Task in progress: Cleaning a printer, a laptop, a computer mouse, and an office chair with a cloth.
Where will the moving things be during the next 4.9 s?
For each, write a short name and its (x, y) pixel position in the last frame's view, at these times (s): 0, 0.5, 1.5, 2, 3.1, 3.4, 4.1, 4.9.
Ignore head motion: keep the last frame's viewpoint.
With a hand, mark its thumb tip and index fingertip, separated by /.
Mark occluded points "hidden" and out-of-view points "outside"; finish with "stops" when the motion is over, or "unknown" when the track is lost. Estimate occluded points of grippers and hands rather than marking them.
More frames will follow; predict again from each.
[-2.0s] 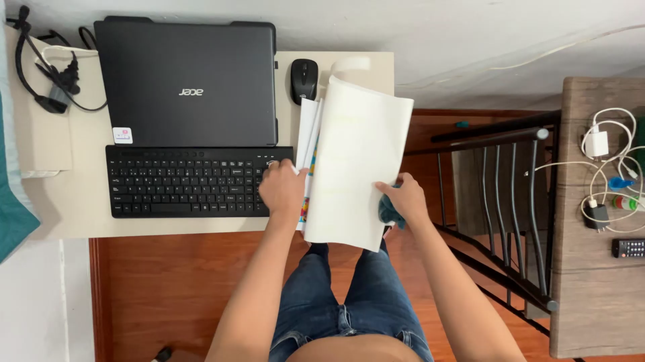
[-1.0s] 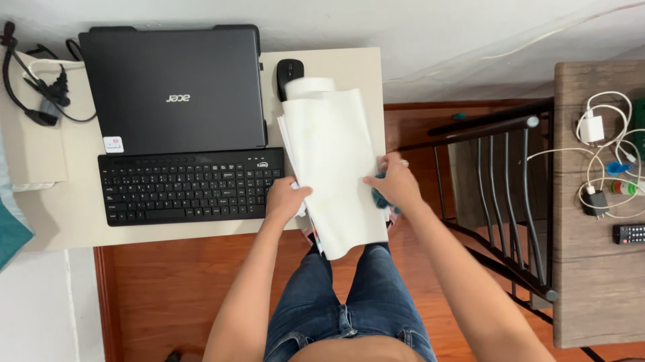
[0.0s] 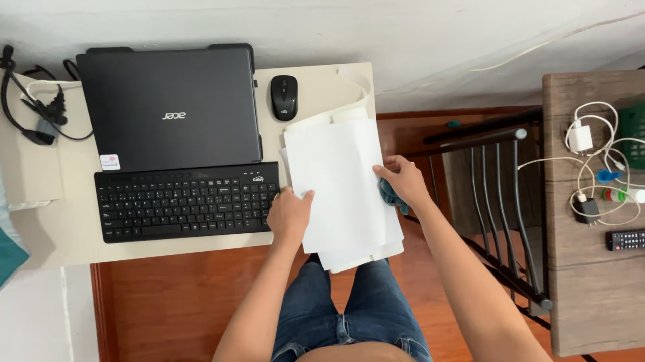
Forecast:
stack of white papers: (341, 186) (345, 193) (176, 346) outside outside outside (20, 287) outside
blue cleaning cloth: (390, 196) (396, 209) (274, 292) outside outside outside (71, 291) (65, 224)
crumpled white paper: (315, 231) (313, 241) outside outside outside outside outside outside
left hand: (313, 194)/(291, 196) (320, 222)/(305, 224) outside outside outside outside outside outside
right hand: (375, 168)/(386, 163) (370, 192)/(389, 184) (237, 311)/(234, 298) outside outside outside (55, 272)/(63, 268) (44, 211)/(57, 200)

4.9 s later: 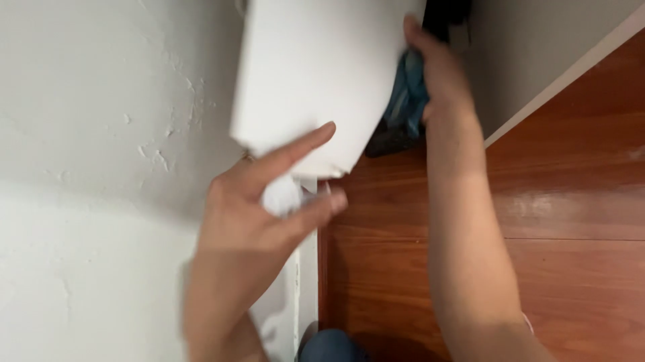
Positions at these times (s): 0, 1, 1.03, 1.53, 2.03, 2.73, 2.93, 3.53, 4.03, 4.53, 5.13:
stack of white papers: (317, 70) hidden hidden hidden hidden hidden hidden hidden hidden outside outside
blue cleaning cloth: (405, 96) (428, 77) (420, 74) (430, 98) (399, 92) (410, 131) (383, 170) outside (479, 138) outside outside
crumpled white paper: (285, 196) (339, 91) (340, 88) (362, 45) (355, 109) (347, 175) (345, 190) (348, 236) (353, 244) (362, 243) hidden
left hand: (340, 197)/(329, 133) (396, 33)/(380, 37) (392, 31)/(379, 40) (390, 31)/(371, 25) unknown
right hand: (409, 18)/(400, 32) (444, 34)/(421, 43) (446, 35)/(422, 41) (475, 39)/(448, 29) (424, 34)/(399, 43) (427, 83)/(424, 87) (383, 143)/(390, 148) (589, 132)/(607, 124) (469, 132)/(515, 125) (561, 5)/outside outside

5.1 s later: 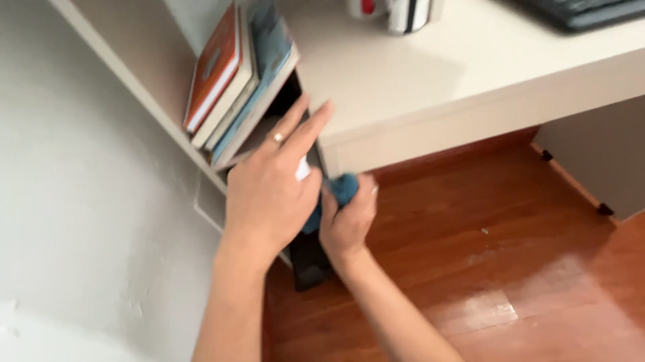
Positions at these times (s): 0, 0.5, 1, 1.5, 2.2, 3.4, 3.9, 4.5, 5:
blue cleaning cloth: (338, 193) (413, 155) (340, 97) (347, 86) (331, 60) hidden hidden outside hidden
crumpled white paper: (302, 169) (320, 171) (316, 165) (327, 163) hidden hidden hidden (138, 68) (24, 39)
stack of notebooks: (237, 85) (237, 85) (237, 85) (237, 85) (241, 64) (259, 66) (260, 66) (235, 73) (235, 73)
left hand: (306, 174)/(320, 108) (327, 168)/(329, 114) (331, 146)/(314, 107) (341, 148)/(321, 98) (263, 120)/(196, 75) (255, 125)/(214, 79) (248, 125)/(218, 86) (132, 15)/outside outside
right hand: (326, 196)/(345, 181) (393, 148)/(439, 99) (343, 90)/(345, 63) (352, 75)/(353, 61) (278, 2)/(295, 1) (313, 12)/(319, 3) (324, 23)/(326, 13) (271, 53)/outside unknown

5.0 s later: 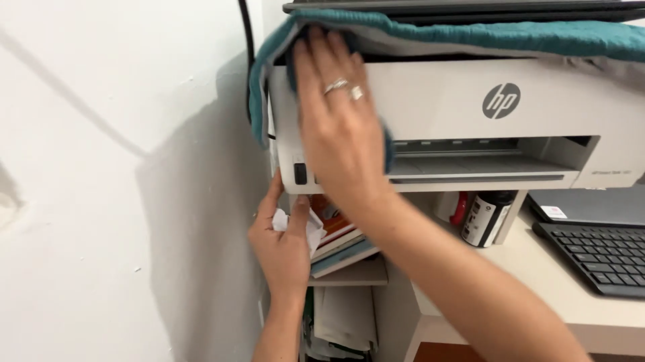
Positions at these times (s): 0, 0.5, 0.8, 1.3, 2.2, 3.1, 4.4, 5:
blue cleaning cloth: (338, 85) (442, 93) (582, 94) (396, 107) (443, 100) (446, 82) (621, 131) (468, 202)
crumpled white paper: (299, 225) (312, 200) (333, 196) (370, 171) (374, 172) (361, 176) (353, 173) (336, 180)
left hand: (300, 201)/(280, 175) (332, 181)/(286, 136) (356, 185)/(303, 130) (351, 166)/(353, 82) (360, 175)/(362, 87) (355, 177)/(356, 89) (360, 183)/(346, 85) (359, 194)/(336, 120)
right hand: (313, 104)/(303, 57) (461, 122)/(450, 89) (564, 116)/(585, 80) (416, 140)/(396, 113) (458, 138)/(440, 107) (470, 115)/(463, 79) (622, 147)/outside (461, 221)/(475, 190)

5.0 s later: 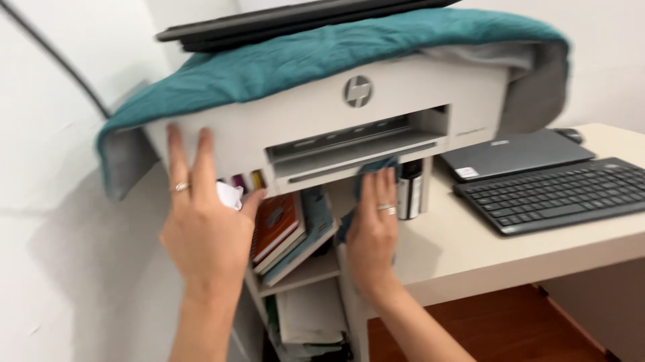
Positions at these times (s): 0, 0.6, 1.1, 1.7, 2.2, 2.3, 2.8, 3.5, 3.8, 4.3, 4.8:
blue cleaning cloth: (367, 186) (362, 197) (366, 196) (279, 208) (273, 205) (259, 203) (256, 207) (254, 207) (224, 176) (237, 195) (187, 169)
crumpled white paper: (230, 195) (216, 220) (216, 218) (215, 227) (204, 251) (211, 253) (212, 257) (207, 254) (208, 235) (204, 236) (205, 225)
left hand: (259, 202)/(212, 141) (248, 208)/(175, 170) (245, 209)/(183, 169) (238, 222)/(192, 169) (218, 243)/(193, 178) (221, 242)/(191, 182) (225, 247)/(203, 186) (221, 242)/(209, 192) (225, 226)/(206, 190) (222, 223)/(199, 197) (220, 216)/(192, 190)
right hand: (365, 204)/(368, 175) (361, 204)/(349, 188) (366, 195)/(359, 182) (276, 214)/(265, 199) (243, 231)/(226, 214) (266, 229)/(249, 213) (243, 231)/(228, 213) (229, 236)/(211, 214) (188, 171)/(163, 148) (199, 185)/(182, 178) (204, 188)/(184, 174)

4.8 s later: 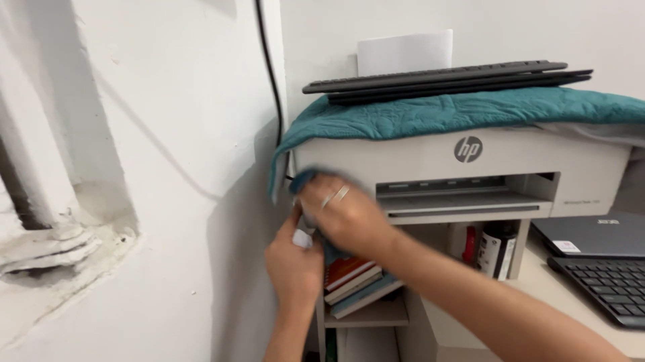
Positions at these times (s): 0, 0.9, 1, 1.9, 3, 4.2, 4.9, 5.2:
blue cleaning cloth: (307, 187) (438, 244) (454, 296) (511, 335) (510, 339) outside outside outside
crumpled white paper: (302, 238) (312, 250) (318, 253) (462, 267) (459, 273) (545, 350) outside outside
left hand: (316, 233)/(298, 206) (329, 251)/(296, 208) (333, 253)/(297, 208) (480, 270)/(449, 256) (502, 335)/(457, 254) outside/(558, 347) outside outside
right hand: (316, 205)/(304, 190) (436, 252)/(425, 237) (457, 273)/(440, 254) (496, 308)/(492, 295) (518, 325)/(512, 314) outside outside outside

